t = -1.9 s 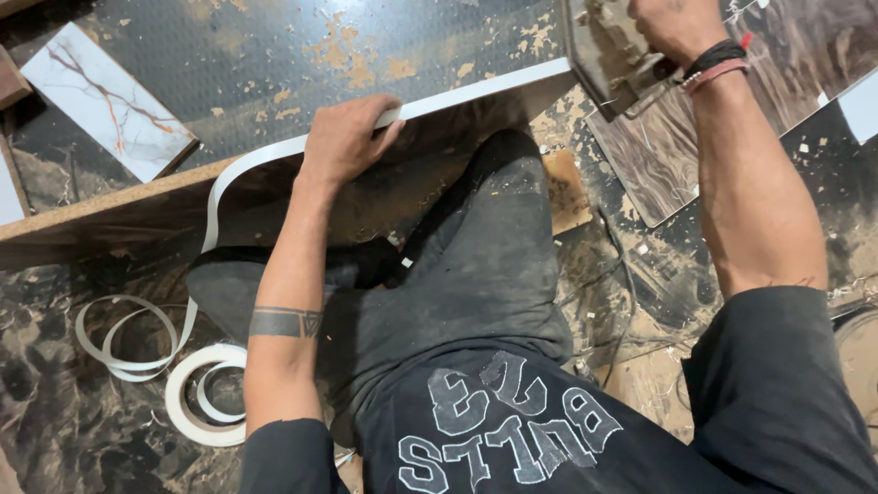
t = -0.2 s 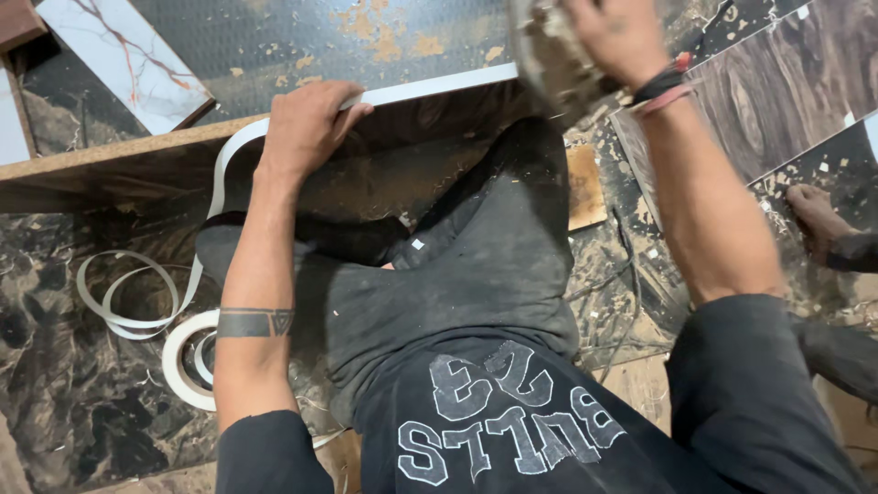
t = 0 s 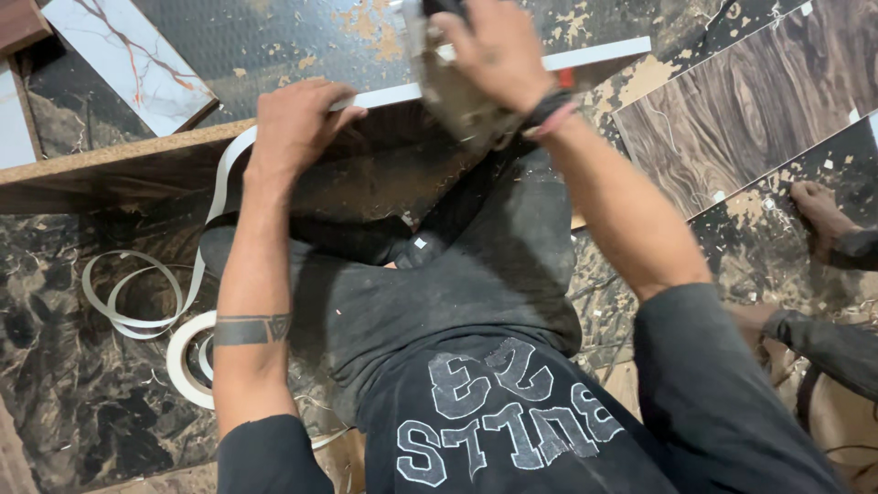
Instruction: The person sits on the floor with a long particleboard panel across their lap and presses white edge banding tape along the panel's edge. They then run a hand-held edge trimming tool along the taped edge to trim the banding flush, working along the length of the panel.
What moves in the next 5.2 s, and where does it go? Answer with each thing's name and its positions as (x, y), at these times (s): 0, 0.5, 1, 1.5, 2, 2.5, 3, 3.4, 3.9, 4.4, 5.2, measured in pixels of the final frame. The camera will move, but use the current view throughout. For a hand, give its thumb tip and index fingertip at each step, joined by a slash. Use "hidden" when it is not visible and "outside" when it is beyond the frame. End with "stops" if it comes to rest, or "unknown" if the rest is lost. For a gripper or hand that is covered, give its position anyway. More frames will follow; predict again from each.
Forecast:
long dark laminated particleboard panel: (240, 165) (224, 144) (283, 131) (264, 132) (256, 135) (268, 132) stops
metal clothes iron with black handle: (460, 75) (454, 54) (658, 17) (470, 45) (320, 74) (322, 74) (322, 66) (325, 70) (326, 68) (492, 40) (513, 29)
white edge banding tape: (244, 140) (226, 141) (220, 137) (213, 164) (135, 136) stops
left hand: (361, 113)/(349, 95) (335, 99)/(327, 80) (326, 98)/(321, 81) (329, 96)/(321, 79) (257, 107)/(247, 95) stops
right hand: (440, 18)/(448, 9) (423, 2)/outside outside outside (280, 15)/outside (279, 16)/(299, 4) (283, 13)/(297, 1) (283, 15)/(302, 3) (284, 20)/(303, 9) outside outside

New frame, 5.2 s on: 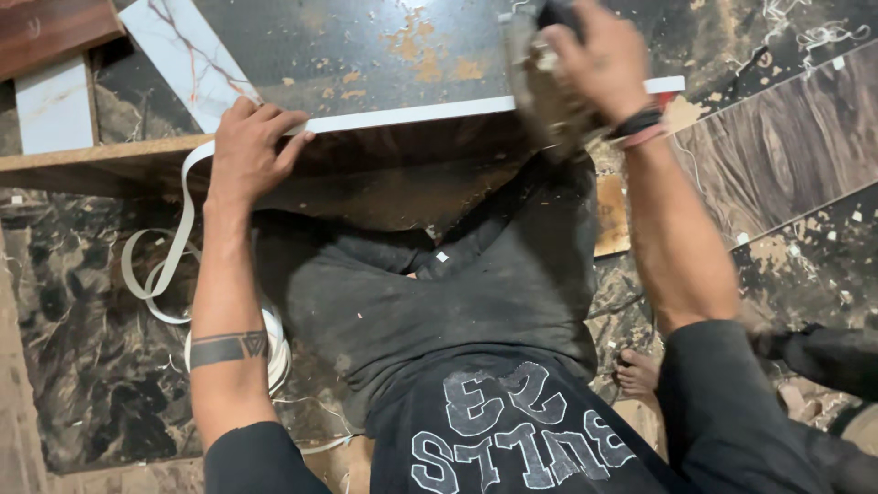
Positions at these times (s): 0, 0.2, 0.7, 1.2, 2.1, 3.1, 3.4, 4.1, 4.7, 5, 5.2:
metal clothes iron with black handle: (556, 82) (429, 105) (389, 107) (637, 65) (358, 111) (685, 85) (557, 90) (458, 100) (722, 115) (623, 207) (615, 209)
right hand: (550, 31)/(567, 17) (404, 58)/(424, 43) (359, 64)/(380, 51) (644, 10)/(660, 6) (331, 76)/(351, 63) (707, 30)/(707, 34) (555, 43)/(573, 24) (441, 67)/(460, 57) (759, 81)/(760, 95) (624, 180)/(624, 177) (602, 186)/(601, 186)

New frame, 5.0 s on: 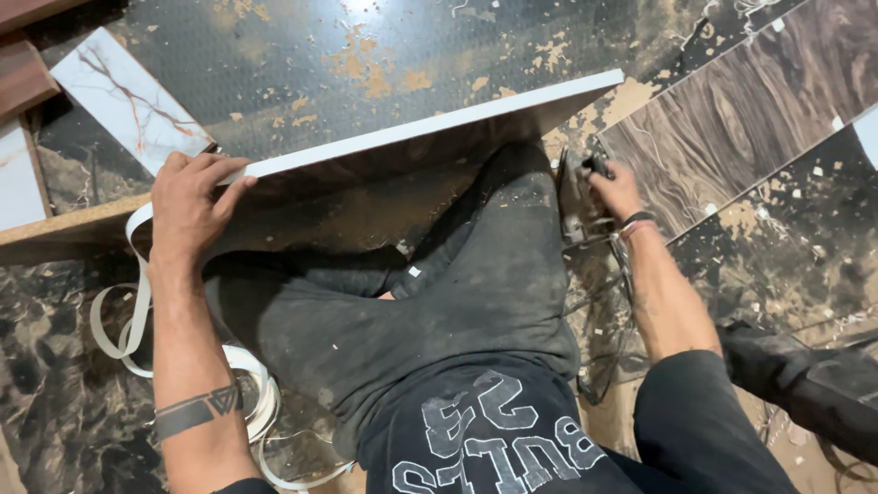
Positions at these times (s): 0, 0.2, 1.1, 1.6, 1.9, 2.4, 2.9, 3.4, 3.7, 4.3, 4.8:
long dark laminated particleboard panel: (268, 192) (269, 192) (274, 199) (269, 199) (268, 197) (269, 196) (287, 189) (283, 200) (272, 199) stops
metal clothes iron with black handle: (583, 199) (578, 202) (571, 213) stops
white edge banding tape: (143, 214) (142, 213) (155, 220) (152, 222) (154, 220) (153, 223) (181, 195) stops
left hand: (251, 181)/(242, 166) (250, 181)/(240, 163) (264, 185)/(254, 172) (263, 186)/(253, 169) (266, 184)/(256, 169) (264, 187)/(255, 172) (388, 105)/(363, 90) (397, 116)/(375, 104) (329, 129)/(315, 131) (323, 130)/(309, 129) (516, 145)/(509, 83)
right hand: (585, 169)/(585, 165) (565, 177)/(565, 177) (259, 161)/(251, 105) (540, 58)/(518, 41) (441, 80)/(431, 80) (443, 65)/(445, 73) (588, 5)/(573, 48) (574, 36)/(574, 59) (469, 108)/(449, 69) (542, 124)/(531, 56) (550, 119)/(541, 59)

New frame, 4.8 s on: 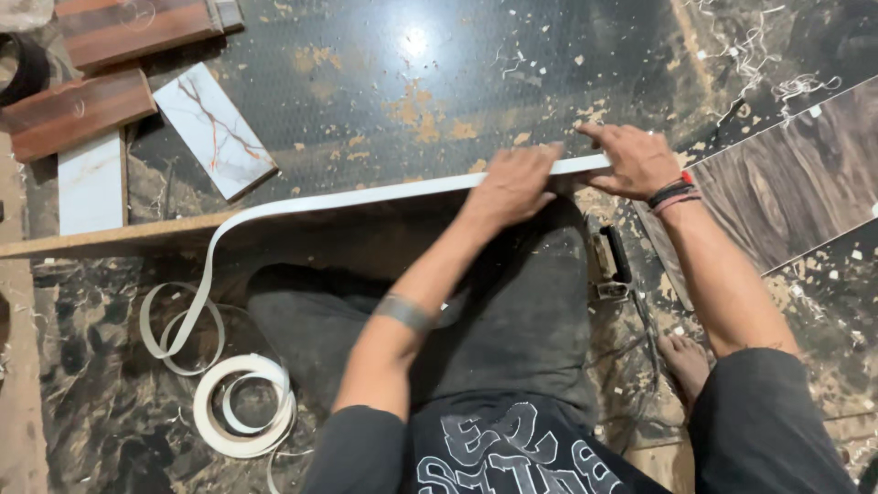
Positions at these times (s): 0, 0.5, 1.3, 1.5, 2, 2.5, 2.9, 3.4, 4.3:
long dark laminated particleboard panel: (329, 220) (318, 215) (343, 230) (343, 226) (341, 219) (349, 216) (345, 217) (576, 167) (589, 169)
white edge banding tape: (247, 214) (243, 208) (246, 223) (249, 218) (245, 210) (251, 204) (252, 210) (332, 208) (309, 213)
left hand: (553, 199)/(552, 144) (369, 207)/(344, 179) (359, 217)/(329, 211) (361, 217)/(332, 208) (355, 213)/(324, 205) (364, 206)/(334, 193) (350, 213)/(330, 198) (328, 222)/(318, 213) (414, 205)/(405, 171)
right hand: (586, 178)/(583, 126) (481, 190)/(485, 127) (616, 112)/(606, 141) (503, 139)/(519, 120) (531, 166)/(530, 127) (371, 215)/(389, 145) (411, 192)/(396, 170) (628, 146)/(625, 124) (554, 161)/(561, 135)

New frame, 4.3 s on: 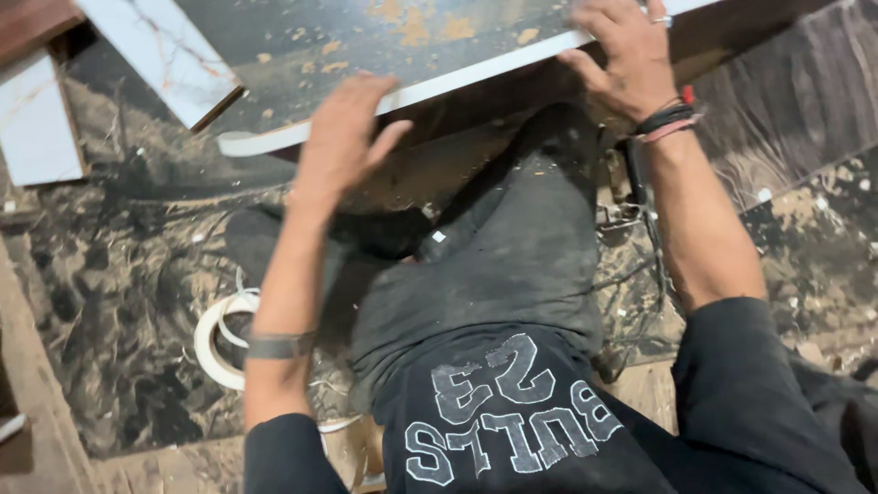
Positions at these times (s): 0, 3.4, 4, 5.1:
long dark laminated particleboard panel: (617, 66) (679, 45) (601, 64) (635, 62)
metal clothes iron with black handle: (617, 192) hidden (333, 139) (343, 138)
white edge banding tape: (281, 137) (296, 143) (299, 137) (293, 143)
left hand: (405, 122)/(391, 78) (413, 119)/(403, 101) (287, 152)/(276, 142) (283, 158)/(271, 146)

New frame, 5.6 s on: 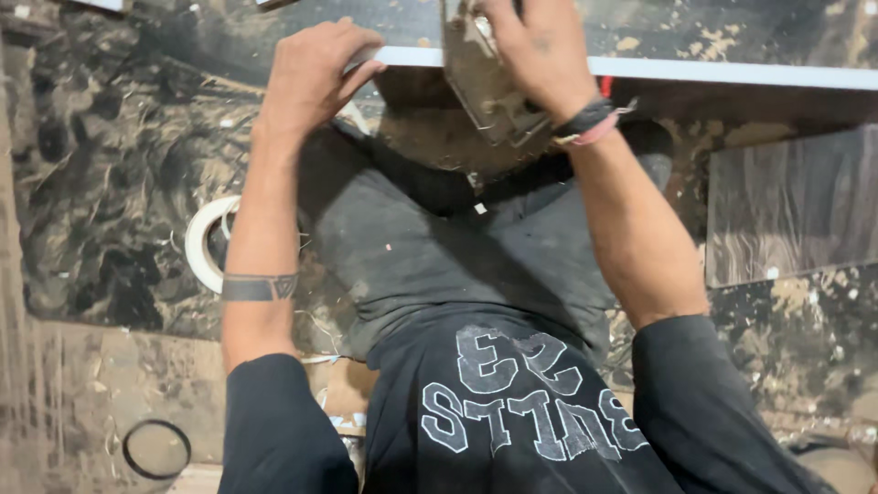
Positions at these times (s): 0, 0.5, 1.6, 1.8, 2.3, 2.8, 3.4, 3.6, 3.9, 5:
long dark laminated particleboard panel: (713, 99) (700, 96) (721, 103) (721, 101) (732, 98) (732, 97) (726, 102) (714, 99) (707, 91) (705, 100)
metal clothes iron with black handle: (490, 69) (425, 70) (694, 88) (688, 88) (616, 73) (607, 68) (608, 58) stops
white edge banding tape: (391, 56) (362, 52) (409, 21) (372, 56) stops
left hand: (378, 67)/(370, 46) (357, 67)/(346, 37) (367, 39)/(364, 7) (350, 64)/(350, 41) (358, 64)/(350, 42) stops
right hand: outside/(497, 1) outside (744, 18)/(732, 47) (741, 18)/(730, 45) outside/(645, 12) outside outside (622, 1)/(630, 2) outside (622, 0)/outside

